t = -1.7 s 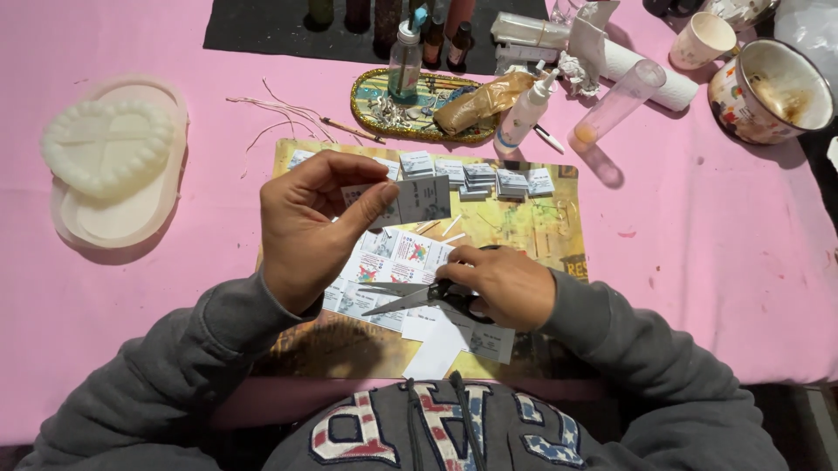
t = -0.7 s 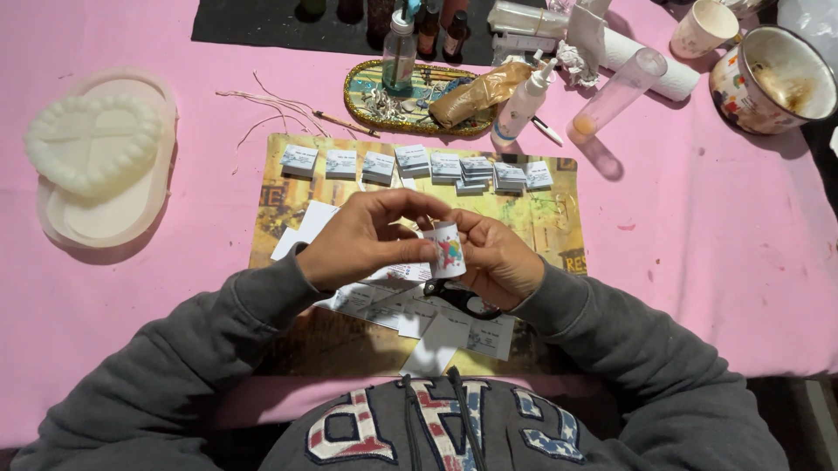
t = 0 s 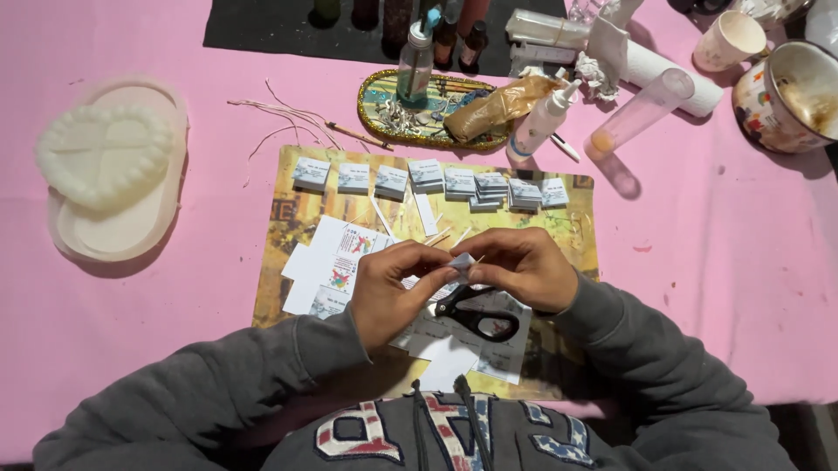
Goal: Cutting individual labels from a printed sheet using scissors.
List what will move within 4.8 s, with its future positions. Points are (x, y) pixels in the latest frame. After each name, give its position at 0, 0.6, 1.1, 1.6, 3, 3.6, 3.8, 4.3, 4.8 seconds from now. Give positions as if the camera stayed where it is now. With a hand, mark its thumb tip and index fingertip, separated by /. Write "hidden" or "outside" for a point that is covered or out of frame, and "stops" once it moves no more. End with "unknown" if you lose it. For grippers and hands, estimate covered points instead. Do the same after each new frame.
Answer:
small printed paper label: (461, 263) (458, 261) (455, 267) (454, 268) (439, 275) (442, 271) (441, 271) (441, 265) (444, 259)
left hand: (450, 276)/(451, 262) (441, 281)/(442, 268) (438, 285)/(442, 271) (440, 284)/(442, 260) (426, 274)/(436, 261) (428, 271)/(438, 254) (424, 268)/(435, 253) (420, 267)/(437, 250) (425, 261)/(436, 240)
right hand: (473, 274)/(458, 254) (471, 270)/(466, 255) (472, 269)/(459, 254) (469, 276)/(459, 258) (456, 269)/(445, 261) (461, 267)/(455, 258) (459, 266)/(454, 257) (457, 267)/(452, 260) (464, 260)/(460, 255)

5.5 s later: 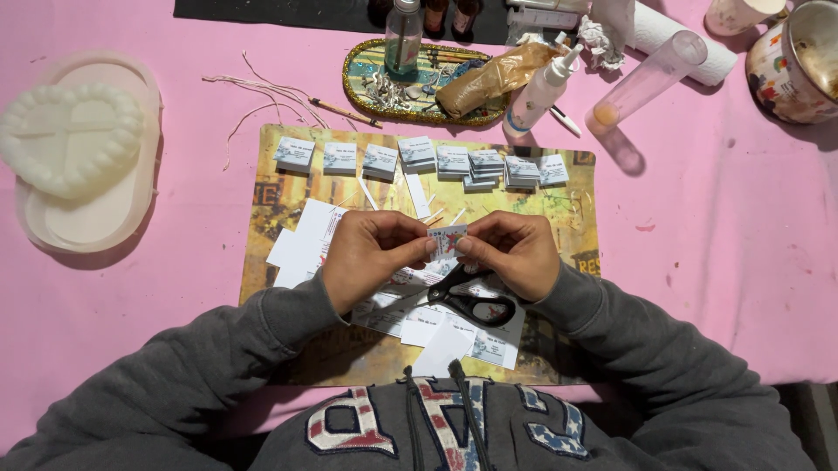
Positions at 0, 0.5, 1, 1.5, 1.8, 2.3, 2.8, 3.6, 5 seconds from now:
small printed paper label: (448, 242) (447, 254) (444, 253) (448, 251) (448, 252) (456, 260) hidden hidden (512, 183)
left hand: (428, 246)/(431, 240) (432, 257)/(433, 251) (433, 260)/(434, 256) (434, 257)/(432, 255) (432, 253)/(430, 251) (448, 275)/(445, 256) (447, 306)/(444, 297) (449, 309)/(453, 299) (433, 238)/(427, 242)
right hand: (466, 246)/(465, 240) (457, 262)/(454, 253) (462, 253)/(465, 250) (459, 252)/(461, 254) (484, 239)/(490, 259) (472, 286)/(467, 273) (466, 302)/(460, 288) (478, 296)/(476, 288) (536, 177)/(532, 177)

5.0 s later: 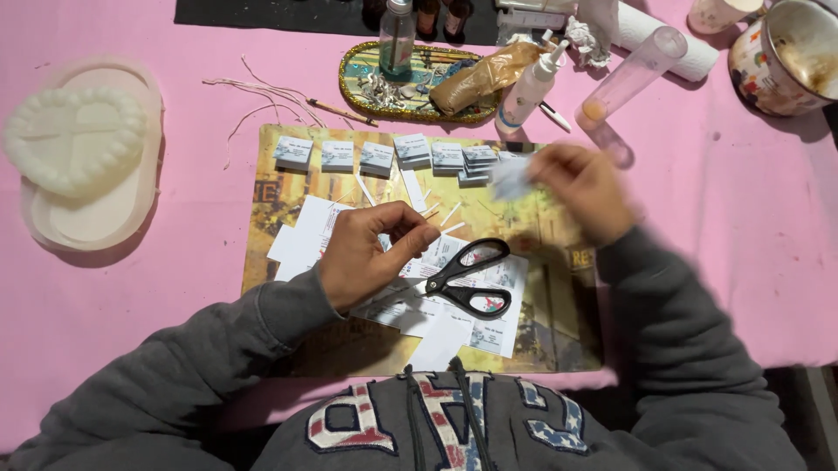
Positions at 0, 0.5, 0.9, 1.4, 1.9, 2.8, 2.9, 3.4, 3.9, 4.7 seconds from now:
black-handled scissors: (436, 284) (436, 284) (445, 274) (440, 280) (470, 262) (560, 179) (560, 179) (577, 152) (572, 146) (512, 194)
small printed paper label: (511, 178) (564, 176) (553, 173) stops
left hand: (431, 234)/(426, 238) (398, 236)/(388, 235) (394, 265)/(394, 229) (414, 233)/(422, 198) (417, 246)/(419, 203) (450, 261)/(451, 254) (458, 247)/(470, 218) (468, 225)/(456, 192) (479, 231)/(467, 197) (408, 346)/(450, 270)
right hand: (536, 171)/(532, 171) (579, 166)/(589, 171) (482, 326)/(454, 262) (477, 304)/(449, 263) (520, 276)/(485, 251) (580, 199)/(575, 173) (576, 199)/(571, 173) (561, 189)/(555, 154) (561, 186)/(557, 156) (531, 232)/(518, 194)

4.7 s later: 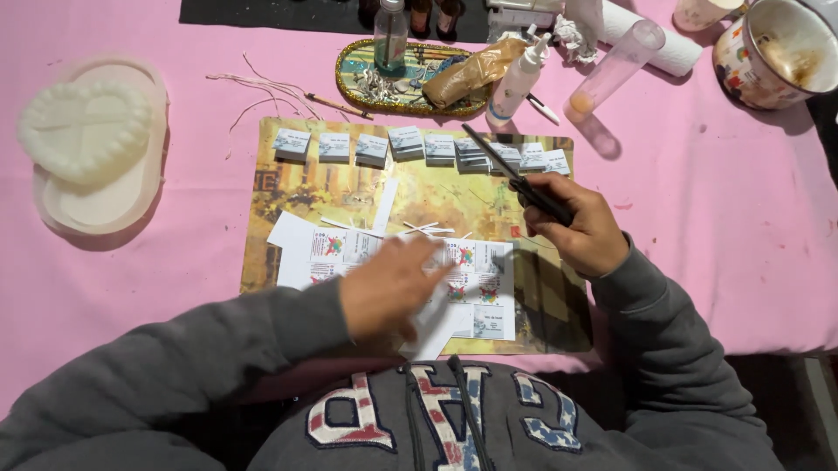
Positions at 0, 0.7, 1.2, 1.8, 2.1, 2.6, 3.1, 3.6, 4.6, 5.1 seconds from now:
black-handled scissors: (520, 186) (525, 183) (508, 167) (497, 205) (506, 209) (526, 208) (475, 252) (466, 255) stops
small printed paper label: (431, 335) (434, 325) (428, 205) (432, 229) (445, 230) (455, 221) (413, 186) (421, 196) stops
left hand: (411, 341)/(454, 265) (420, 358)/(427, 337) (404, 198)/(403, 179) (419, 216)/(415, 201) (398, 189)/(407, 207) (444, 258)/(421, 217) (405, 218)/(402, 185) (415, 226)/(414, 195) stops
right hand: (538, 225)/(525, 186) (541, 223)/(528, 186) (547, 182)/(512, 178) (489, 250)/(479, 216) (477, 252)/(484, 222) (485, 249)/(497, 217) (496, 299)/(449, 260) (478, 304)/(446, 277) (477, 305)/(448, 277) (466, 306)/(453, 274)

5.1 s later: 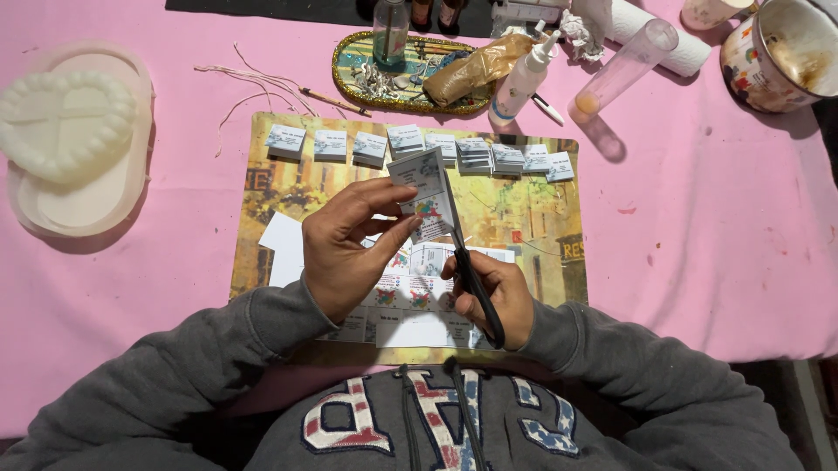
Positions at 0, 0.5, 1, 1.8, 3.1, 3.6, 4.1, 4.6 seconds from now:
black-handled scissors: (462, 256) (462, 256) (462, 257) (465, 259) (473, 264) (473, 270) (478, 252) (468, 257)
small printed paper label: (423, 195) (420, 194) (424, 198) (432, 211) (444, 231) (444, 236) (407, 217) (410, 227)
left hand: (412, 224)/(412, 193) (412, 223)/(410, 190) (416, 229)/(413, 193) (423, 238)/(423, 204) (432, 258)/(435, 224) (433, 262)/(435, 229) (404, 220)/(391, 187) (412, 228)/(417, 207)
right hand: (462, 307)/(447, 274) (455, 302)/(449, 282) (446, 298)/(451, 281) (444, 295)/(449, 284) (451, 292)/(450, 284) (452, 297)/(455, 297) (480, 297)/(459, 270) (477, 309)/(450, 281)

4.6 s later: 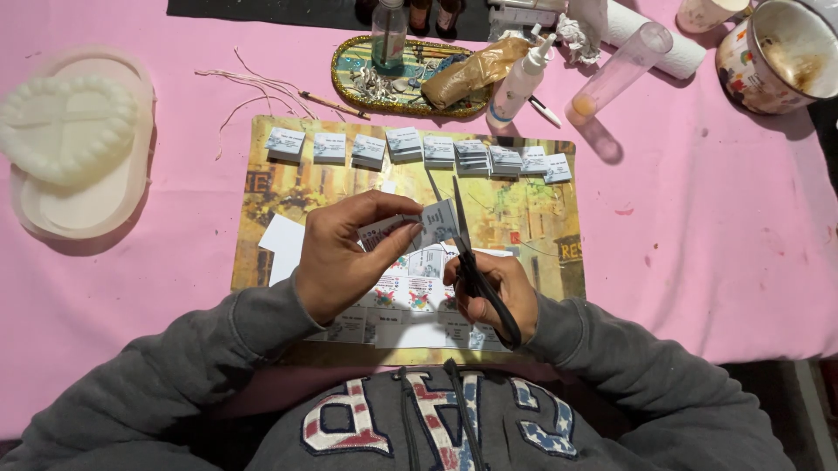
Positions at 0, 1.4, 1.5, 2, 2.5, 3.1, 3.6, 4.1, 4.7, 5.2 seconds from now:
black-handled scissors: (467, 259) (465, 259) (465, 259) (465, 260) (465, 259) (467, 261) (519, 232) (492, 230) (469, 249) (468, 255)
small printed paper label: (410, 229) (408, 229) (408, 228) (408, 228) (408, 229) (410, 232) (412, 242) (431, 252) (401, 202) (411, 219)
left hand: (412, 231)/(416, 209) (411, 232)/(414, 209) (410, 232)/(414, 209) (410, 231)/(413, 210) (409, 230)/(414, 210) (413, 232)/(417, 210) (421, 240)/(421, 201) (439, 266)/(438, 234) (398, 211)/(396, 191) (409, 226)/(416, 192)
right hand: (476, 310)/(450, 283) (471, 306)/(451, 284) (469, 305)/(451, 284) (459, 301)/(452, 286) (454, 302)/(454, 288) (450, 305)/(457, 291) (473, 262)/(476, 239) (454, 277)/(461, 249) (478, 290)/(450, 265) (477, 308)/(450, 273)

